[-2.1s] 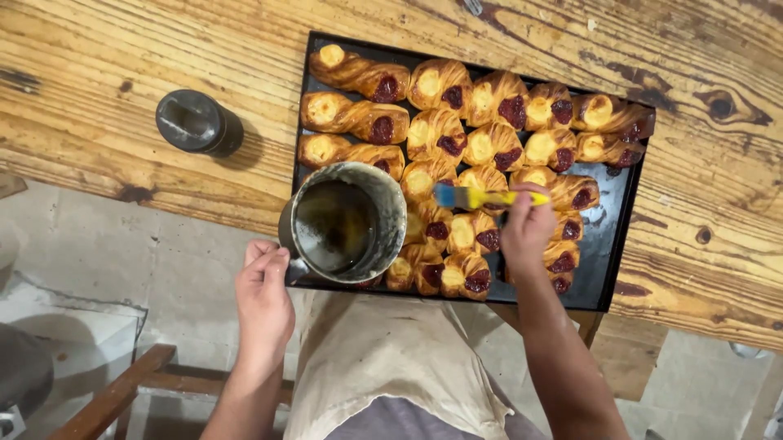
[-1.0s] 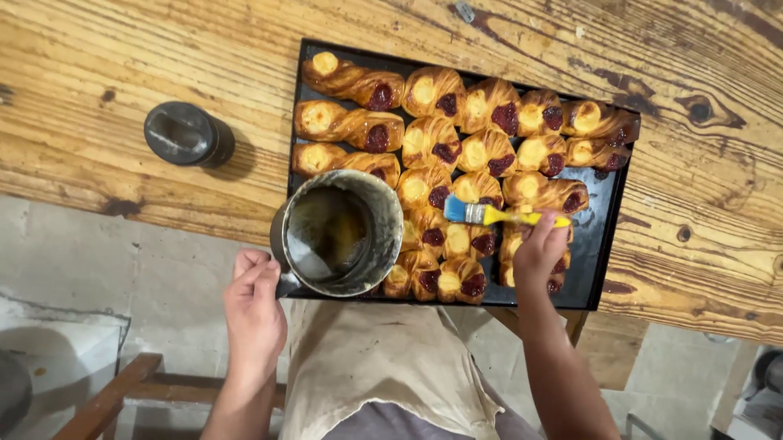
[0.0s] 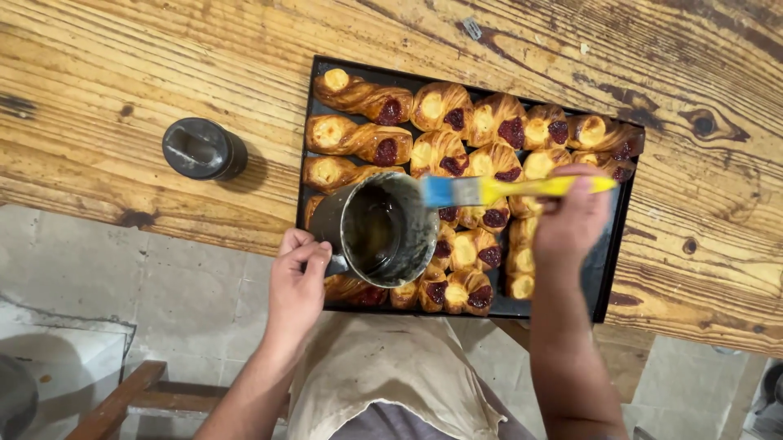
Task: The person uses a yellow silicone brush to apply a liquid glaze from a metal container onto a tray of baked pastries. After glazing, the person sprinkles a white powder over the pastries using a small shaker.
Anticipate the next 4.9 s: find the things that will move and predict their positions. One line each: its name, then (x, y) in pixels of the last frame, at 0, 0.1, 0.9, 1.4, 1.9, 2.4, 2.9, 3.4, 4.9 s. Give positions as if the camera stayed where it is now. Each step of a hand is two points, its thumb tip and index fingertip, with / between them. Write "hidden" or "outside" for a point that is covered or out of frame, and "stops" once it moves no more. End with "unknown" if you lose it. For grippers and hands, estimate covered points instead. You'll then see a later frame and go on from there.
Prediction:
yellow brush with blue silicone bristles: (511, 188) (534, 172) (463, 124) (503, 174) (508, 141) (440, 191) (520, 122) (465, 100) (510, 239)
metal glaze pot with handle: (382, 230) (378, 228) (348, 242) (338, 244) (353, 236) (394, 202) (395, 198) (362, 228) (381, 231)
left hand: (327, 248)/(327, 272) (321, 248)/(321, 273) (282, 268)/(284, 295) (268, 271)/(270, 294) (286, 260)/(286, 286) (336, 217)/(338, 240) (339, 218)/(342, 243) (297, 253)/(300, 280) (318, 252)/(318, 277)
right hand: (591, 182)/(567, 175) (610, 168)/(584, 163) (488, 106)/(480, 113) (538, 162)/(524, 165) (547, 130)/(535, 135) (481, 177)/(463, 179) (587, 108)/(566, 103) (502, 81)/(489, 87) (576, 232)/(565, 235)

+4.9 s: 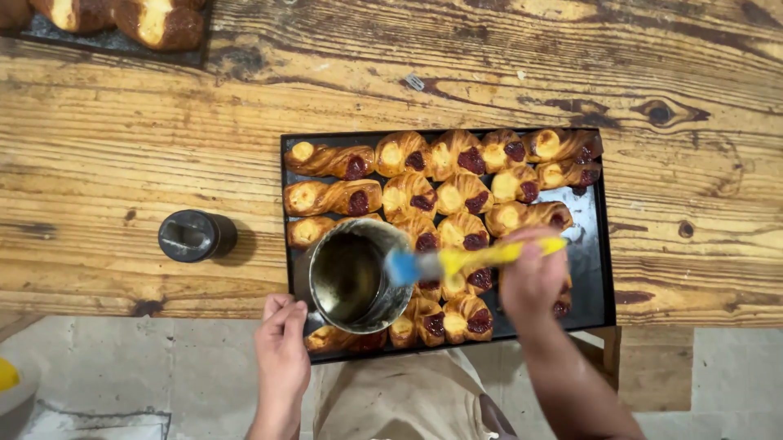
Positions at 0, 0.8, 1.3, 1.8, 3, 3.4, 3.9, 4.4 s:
yellow brush with blue silicone bristles: (472, 259) (529, 209) (504, 117) (521, 132) (495, 197) (549, 261) (498, 259) (517, 200)
metal glaze pot with handle: (357, 275) (432, 254) (436, 275) (419, 281) (408, 301) (414, 298) (422, 290) (416, 299)
left hand: (300, 305)/(305, 328) (378, 271)/(382, 295) (382, 298)/(382, 323) (364, 309)/(363, 333) (352, 333)/(352, 353) (359, 328)/(362, 353) (372, 318)/(378, 341) (364, 332)/(369, 359)
right hand: (529, 241)/(520, 245) (587, 183)/(568, 187) (537, 91)/(524, 99) (560, 113)/(544, 121) (496, 204)/(496, 207) (613, 263)/(593, 254) (538, 237)/(515, 237) (552, 184)/(540, 187)

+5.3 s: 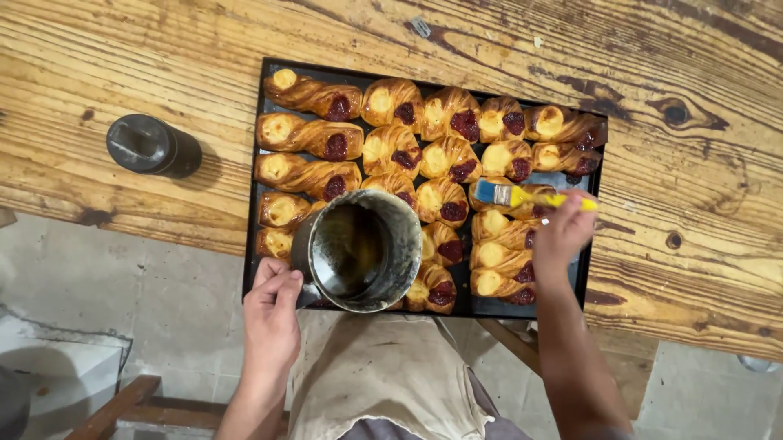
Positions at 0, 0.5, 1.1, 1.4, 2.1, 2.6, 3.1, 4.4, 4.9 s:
yellow brush with blue silicone bristles: (532, 198) (433, 229) (503, 191) (499, 190) (491, 232) (523, 208) (441, 254) (475, 265) (522, 283)
metal glaze pot with handle: (361, 251) (383, 246) (371, 253) (370, 254) (359, 258) (371, 260) (395, 263) (374, 279) (381, 273)
left hand: (296, 274)/(295, 302) (325, 266)/(326, 291) (309, 277)/(312, 303) (308, 279)/(311, 305) (292, 280)/(289, 302) (305, 279)/(306, 305) (334, 272)/(334, 298) (309, 302)/(312, 327) (318, 293)/(320, 316)
right hand: (577, 195)/(562, 194) (464, 214)/(449, 213) (544, 183)/(530, 181) (538, 181)/(525, 180) (527, 233)/(517, 227) (576, 212)/(555, 205) (473, 242)/(458, 239) (510, 260)/(496, 258) (592, 293)/(568, 280)

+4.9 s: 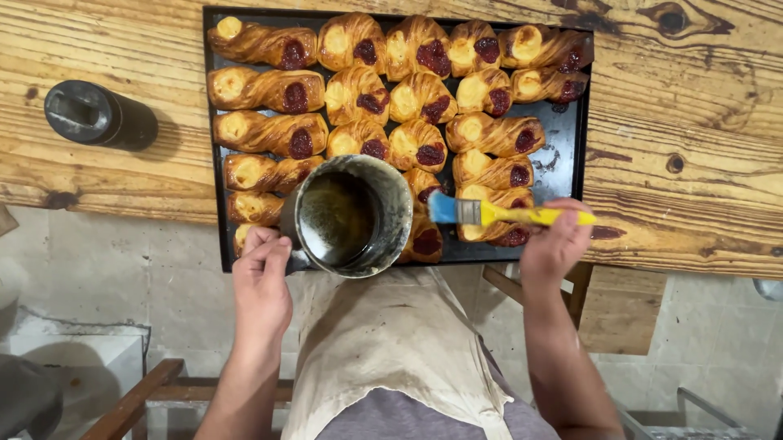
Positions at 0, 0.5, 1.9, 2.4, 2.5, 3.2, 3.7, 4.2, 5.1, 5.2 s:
yellow brush with blue silicone bristles: (504, 214) (433, 220) (462, 271) (452, 269) (472, 279) (419, 294) (413, 272) (462, 277) (408, 271) (422, 271)
metal glaze pot with handle: (350, 216) (383, 227) (307, 268) (299, 265) (298, 268) (320, 269) (336, 275) (320, 265) (269, 255) (263, 256)
left hand: (285, 242)/(290, 266) (322, 242)/(324, 266) (233, 283)/(234, 308) (225, 283)/(228, 307) (224, 285)/(228, 309) (255, 278)/(249, 303) (271, 276)/(265, 303) (251, 272)/(246, 297) (188, 278)/(193, 303) (183, 282)/(190, 305)
right hand: (576, 213)/(552, 204) (478, 210)/(459, 207) (503, 273)/(491, 267) (487, 271)/(476, 266) (511, 282)/(501, 275) (495, 308)/(471, 290) (469, 273)/(450, 259) (524, 295)/(506, 279) (450, 268)/(438, 264) (460, 270)/(449, 264)

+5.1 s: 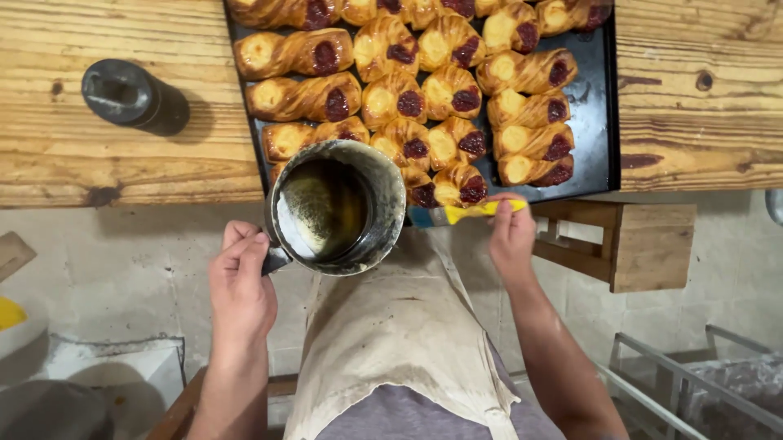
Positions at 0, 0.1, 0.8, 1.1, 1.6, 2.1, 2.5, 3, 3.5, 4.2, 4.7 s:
yellow brush with blue silicone bristles: (466, 213) (480, 211) (430, 168) (436, 158) (453, 111) (394, 178) (432, 115) outside outside (465, 100) outside
metal glaze pot with handle: (336, 207) (331, 208) (312, 207) (306, 204) (308, 207) (338, 192) (365, 177) (352, 164) (329, 177) (410, 136) (440, 114)
left hand: (262, 239)/(271, 262) (257, 242)/(269, 265) (238, 248)/(253, 261) (234, 248)/(245, 262) (236, 250)/(247, 265) (276, 225)/(288, 244) (308, 208)/(317, 232) (294, 217)/(303, 234) (280, 241)/(302, 256) (354, 174)/(364, 195) (388, 150)/(397, 174)
right hand: (512, 200)/(495, 200) (521, 201)/(506, 199) (462, 151)/(447, 154) (472, 137)/(462, 139) (487, 86)/(474, 97) (439, 176)/(421, 169) (493, 73)/(470, 84) outside outside (513, 76)/(481, 88) outside

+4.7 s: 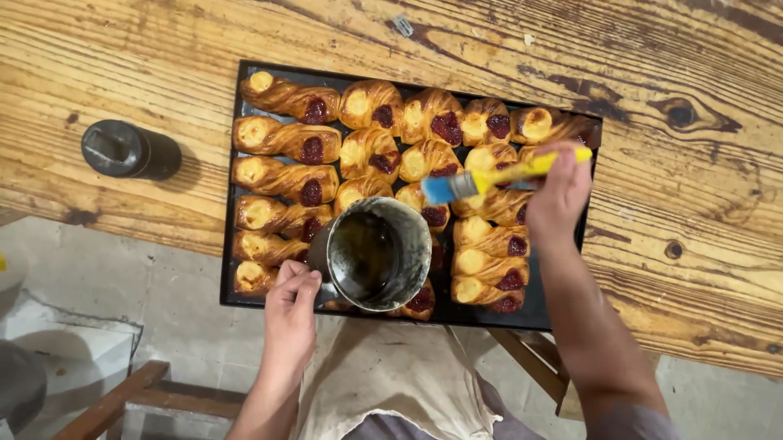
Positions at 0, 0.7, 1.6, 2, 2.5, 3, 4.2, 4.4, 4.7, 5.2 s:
yellow brush with blue silicone bristles: (502, 176) (466, 225) (552, 87) (567, 98) (492, 189) (540, 132) (525, 171) (561, 177) (584, 193) (509, 260)
metal glaze pot with handle: (374, 253) (422, 238) (433, 236) (423, 232) (445, 215) (436, 218) (407, 224) (402, 227) (405, 230) (456, 253)
left hand: (316, 275)/(316, 300) (363, 255)/(358, 280) (372, 255)/(366, 277) (364, 252)/(357, 278) (388, 227)/(389, 256) (376, 234)/(381, 260) (343, 242)/(346, 262) (337, 246)/(338, 268) (341, 251)/(342, 273) (397, 258)/(395, 280)
right hand: (568, 148)/(542, 151) (502, 208)/(483, 204) (597, 69)/(575, 74) (617, 75)/(593, 82) (521, 173)/(506, 174) (587, 117)/(567, 122) (561, 161)/(548, 162) (605, 167)/(589, 167) (648, 197)/(625, 191) (539, 256)/(526, 250)

